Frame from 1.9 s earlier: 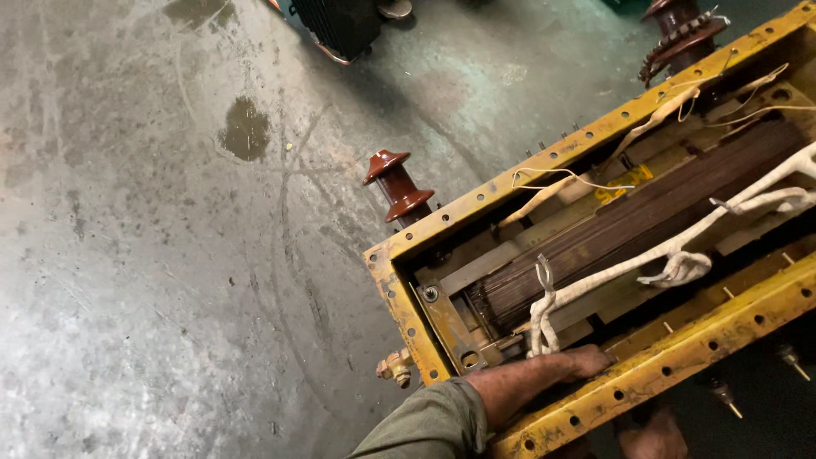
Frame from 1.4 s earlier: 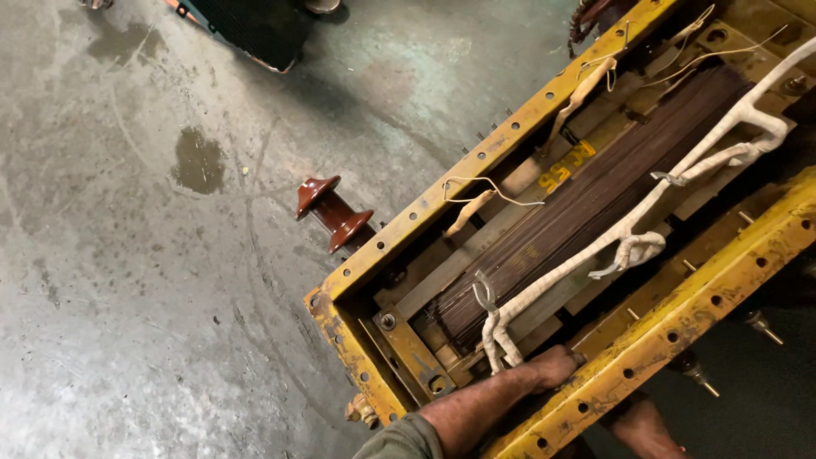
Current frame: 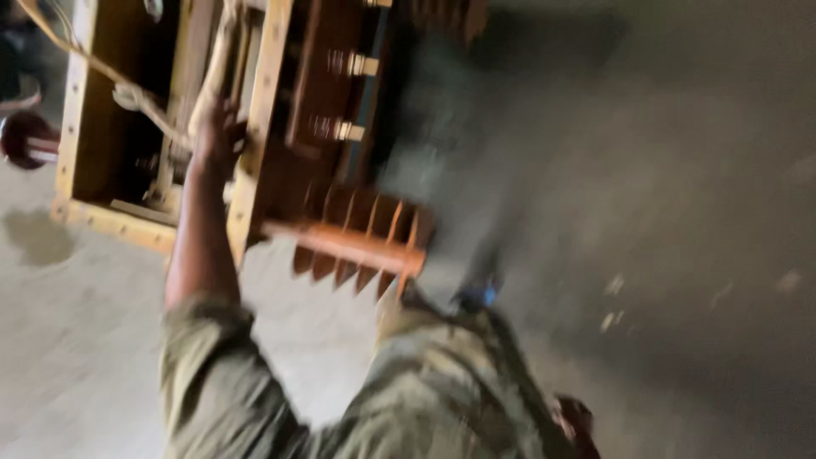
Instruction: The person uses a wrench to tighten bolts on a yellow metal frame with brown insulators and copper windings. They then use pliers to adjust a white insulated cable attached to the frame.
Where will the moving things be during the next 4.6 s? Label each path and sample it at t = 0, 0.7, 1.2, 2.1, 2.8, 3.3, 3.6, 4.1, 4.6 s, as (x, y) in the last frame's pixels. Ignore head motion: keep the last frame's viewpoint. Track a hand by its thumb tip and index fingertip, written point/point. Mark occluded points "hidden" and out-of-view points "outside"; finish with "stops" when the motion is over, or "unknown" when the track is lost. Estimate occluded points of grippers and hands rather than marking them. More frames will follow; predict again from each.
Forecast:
left hand: (223, 108)/(235, 107) (325, 110)/(284, 130) outside outside outside outside outside outside outside
right hand: (566, 359)/(573, 364) (612, 159)/(614, 158) outside/(702, 7) outside outside outside outside outside outside

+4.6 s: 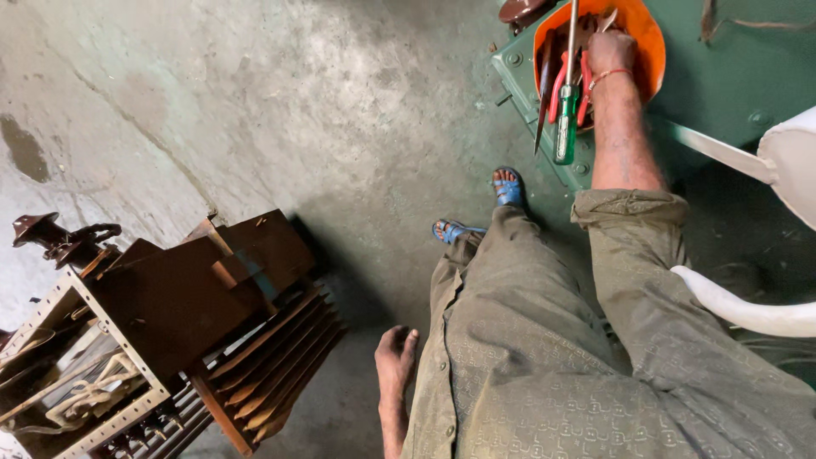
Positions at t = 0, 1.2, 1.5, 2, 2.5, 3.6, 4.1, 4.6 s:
silver open-end wrench: (607, 28) outside outside outside outside outside outside outside
left hand: (415, 330)/(404, 325) outside outside outside outside (95, 435)/(107, 422) (92, 440)/(105, 425) (94, 444)/(108, 415)
right hand: (601, 28)/(597, 27) (251, 458)/outside outside outside outside outside outside outside

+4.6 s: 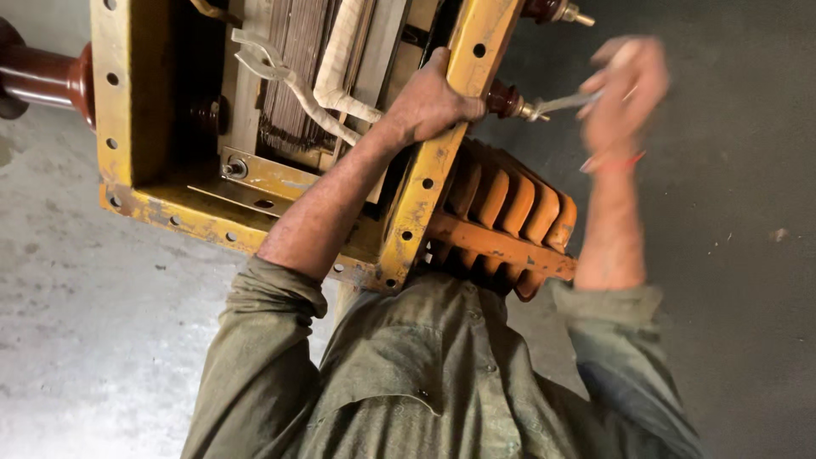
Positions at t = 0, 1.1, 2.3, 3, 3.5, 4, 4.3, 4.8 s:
silver open-end wrench: (580, 99) (537, 170) (519, 160) (522, 157) (556, 85) (518, 124) stops
right hand: (629, 54)/(606, 65) (529, 179)/(528, 159) (508, 165)/(511, 148) (514, 182)/(526, 157) (554, 5)/(547, 10) (511, 99)/(494, 96) (510, 123)/(492, 126) (501, 122)/(497, 124)

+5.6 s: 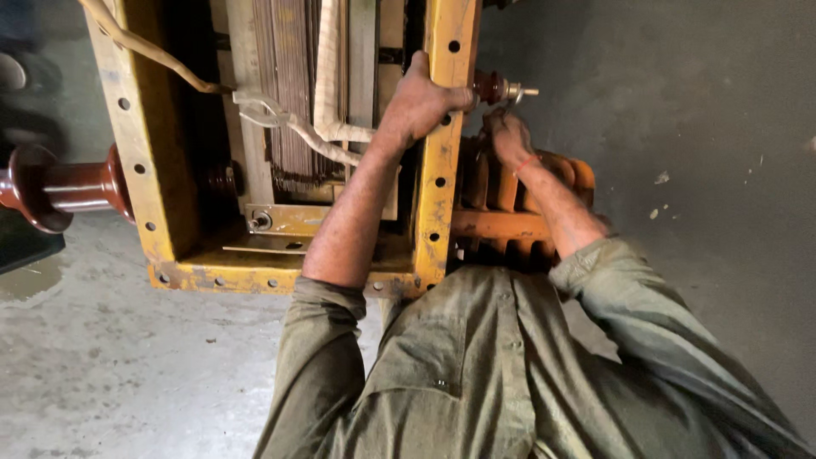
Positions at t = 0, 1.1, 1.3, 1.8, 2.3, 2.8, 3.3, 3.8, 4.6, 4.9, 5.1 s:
silver open-end wrench: (505, 108) (507, 142) (508, 138) (517, 133) (564, 66) outside (529, 123) (532, 27) (538, 118) (529, 105) (546, 42)
left hand: (467, 97)/(428, 62) (464, 97)/(437, 68) (464, 95)/(437, 65) (463, 94)/(434, 63) (467, 115)/(438, 77) (474, 92)/(413, 47) (470, 94)/(435, 58) (472, 99)/(436, 52) (465, 85)/(443, 55) (468, 105)/(437, 66) (473, 110)/(441, 64)
right hand: (493, 115)/(486, 126) (502, 168)/(511, 130) (499, 154)/(508, 120) (507, 143)/(514, 118) (567, 1)/(563, 11) outside (538, 145)/(536, 131) outside (548, 140)/(545, 123) (548, 133)/(534, 126) outside

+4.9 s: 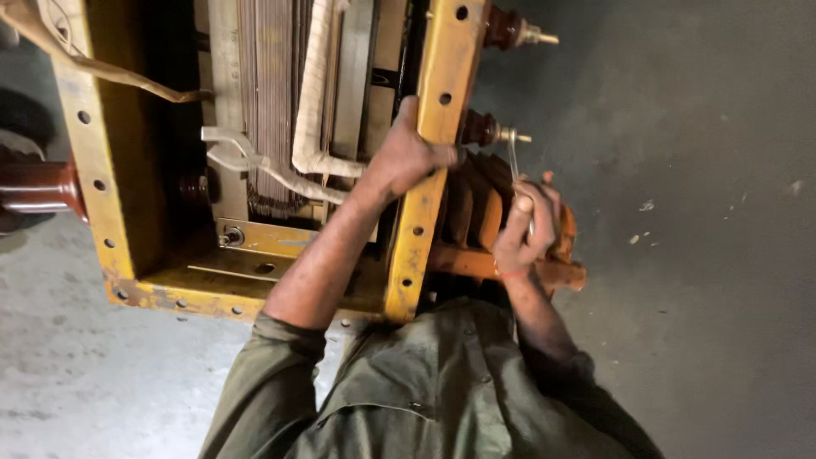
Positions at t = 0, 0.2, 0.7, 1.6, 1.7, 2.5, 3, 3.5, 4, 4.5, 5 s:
silver open-end wrench: (515, 172) (541, 102) (621, 91) (530, 98) (538, 81) (516, 189) (514, 180) (530, 85) (598, 140) (510, 207) (530, 160)
left hand: (456, 156)/(429, 109) (459, 163)/(433, 107) (461, 141)/(431, 94) (465, 160)/(429, 104) (467, 154)/(431, 97) (453, 144)/(433, 100) (454, 143)/(432, 98) (462, 149)/(437, 98) (454, 140)/(433, 95) (456, 141)/(433, 95) (467, 155)/(429, 102)
right hand: (529, 205)/(518, 191) (577, 17)/(556, 41) (664, 63)/(638, 75) outside/(570, 15) outside/(568, 9) (522, 209)/(530, 194) (514, 206)/(517, 182) outside (640, 140)/(624, 133) (515, 208)/(506, 190) (526, 110)/(523, 121)

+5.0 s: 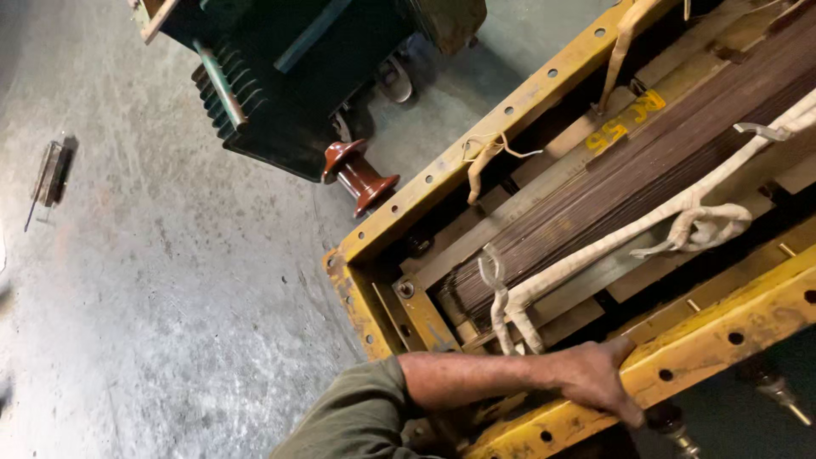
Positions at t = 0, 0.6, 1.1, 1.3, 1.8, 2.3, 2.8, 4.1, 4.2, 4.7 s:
silver open-end wrench: outside outside outside outside (743, 433) outside (737, 430) (753, 366) (711, 388) (770, 447)
left hand: (637, 420)/(630, 348) (635, 427)/(630, 359) (670, 379)/(666, 309) (734, 356)/(734, 312) (718, 351)/(729, 313) (718, 353)/(727, 310) (711, 350)/(726, 309) (709, 360)/(721, 301) stops
right hand: (714, 435)/(700, 439) outside/(807, 453) outside outside (687, 453)/(703, 446) outside (701, 452)/(706, 430) outside (799, 354)/(804, 352) (762, 456)/(763, 441)

